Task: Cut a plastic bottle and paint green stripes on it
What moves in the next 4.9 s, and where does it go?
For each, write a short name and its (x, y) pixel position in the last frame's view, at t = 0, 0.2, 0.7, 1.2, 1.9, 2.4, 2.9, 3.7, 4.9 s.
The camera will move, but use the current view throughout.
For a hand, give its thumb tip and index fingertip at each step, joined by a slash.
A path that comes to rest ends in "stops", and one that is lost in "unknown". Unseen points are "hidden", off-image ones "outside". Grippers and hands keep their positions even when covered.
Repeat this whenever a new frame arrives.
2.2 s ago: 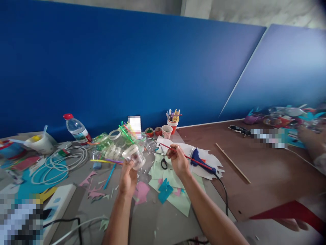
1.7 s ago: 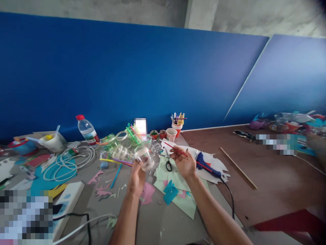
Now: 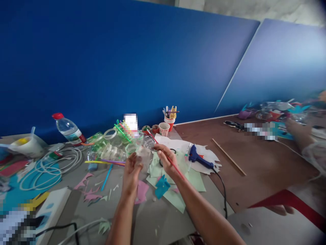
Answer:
clear cut plastic bottle piece: (143, 159) (145, 160) (151, 165) (149, 163) (141, 160) (143, 161) (141, 160) (142, 160) (145, 163)
red paintbrush: (167, 157) (162, 160) (169, 160) (171, 152) (177, 147) (176, 148) (181, 151) (179, 151) (179, 147)
left hand: (142, 162)/(136, 153) (144, 162)/(140, 154) (149, 166)/(152, 161) (147, 166)/(149, 160) (140, 159)/(139, 157) (143, 160)/(142, 156) (141, 159)/(140, 157) (142, 159)/(140, 157) (138, 162)/(143, 160)
right hand: (158, 151)/(154, 146) (154, 159)/(149, 150) (157, 159)/(152, 156) (166, 147)/(158, 144) (177, 142)/(168, 143) (171, 145)/(166, 146) (164, 150)/(164, 151) (162, 151)/(162, 152) (168, 148)/(168, 150)

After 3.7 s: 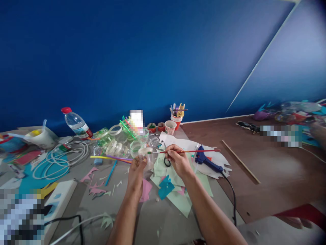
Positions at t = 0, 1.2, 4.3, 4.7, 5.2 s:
red paintbrush: (185, 152) (186, 147) (183, 130) (192, 153) (187, 150)
right hand: (168, 151)/(167, 152) (174, 148)/(174, 150) (173, 116)/(169, 108) (183, 146)/(177, 144) (178, 150)/(176, 150)

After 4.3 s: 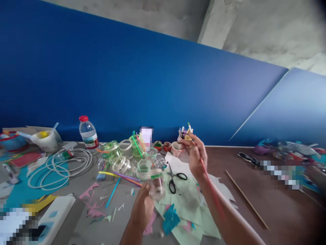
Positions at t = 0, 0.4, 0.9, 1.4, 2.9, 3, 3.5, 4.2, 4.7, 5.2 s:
clear cut plastic bottle piece: hidden (157, 184) (156, 184) (158, 187) (157, 181) (154, 180) (154, 180) (155, 181) (152, 183) (151, 180)
red paintbrush: (202, 162) (208, 186) (201, 181) (201, 180) (204, 181) (203, 184) (198, 186) (200, 181) (196, 186) (200, 183)
right hand: (192, 146)/(188, 137) (199, 177)/(192, 174) (192, 179)/(189, 179) (189, 178)/(186, 178) (192, 177)/(190, 177) (189, 181)/(186, 180) (182, 183)/(178, 183) (187, 177)/(184, 177) (181, 183)/(178, 183) (185, 181)/(182, 181)

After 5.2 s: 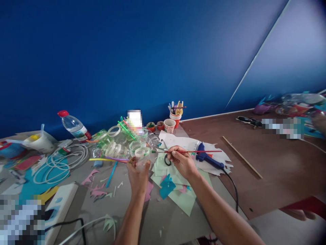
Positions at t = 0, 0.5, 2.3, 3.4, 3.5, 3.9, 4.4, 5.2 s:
clear cut plastic bottle piece: (142, 159) (143, 159) (151, 159) (146, 157) (146, 157) (147, 157) (147, 158) hidden
red paintbrush: (187, 151) (188, 151) (179, 180) (190, 158) (190, 158) (190, 152) (189, 154) (193, 161)
left hand: (147, 161)/(137, 157) (148, 160)/(138, 157) (148, 160)/(144, 158) stops
right hand: (171, 152)/(169, 153) (171, 151)/(169, 151) (159, 162)/(158, 155) (171, 154)/(166, 156) (172, 153)/(167, 156) (176, 149)/(171, 151) (174, 151)/(169, 153) (169, 155)/(165, 157)

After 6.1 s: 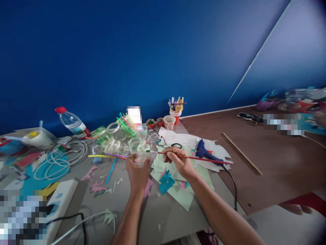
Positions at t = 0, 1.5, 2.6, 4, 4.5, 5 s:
red paintbrush: (191, 157) (191, 152) (189, 152) (195, 149) (191, 150) (177, 115)
right hand: (167, 152)/(161, 154) (171, 148)/(166, 150) (172, 148)/(168, 149) (176, 143)/(172, 142) (174, 145)/(171, 141) (162, 119)/(158, 120)

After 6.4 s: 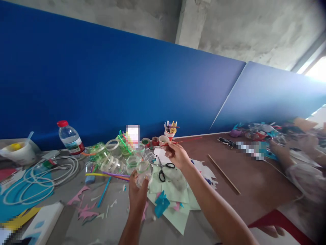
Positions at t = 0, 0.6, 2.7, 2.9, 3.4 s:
red paintbrush: (171, 144) (178, 165) (182, 165) (182, 164) (188, 163)
left hand: (146, 176)/(138, 170) (146, 176)/(139, 169) (149, 175)/(145, 172) stops
right hand: (167, 141)/(165, 144) (168, 165)/(165, 167) (170, 165)/(167, 166) (171, 163)/(168, 164) (176, 161)/(173, 161)

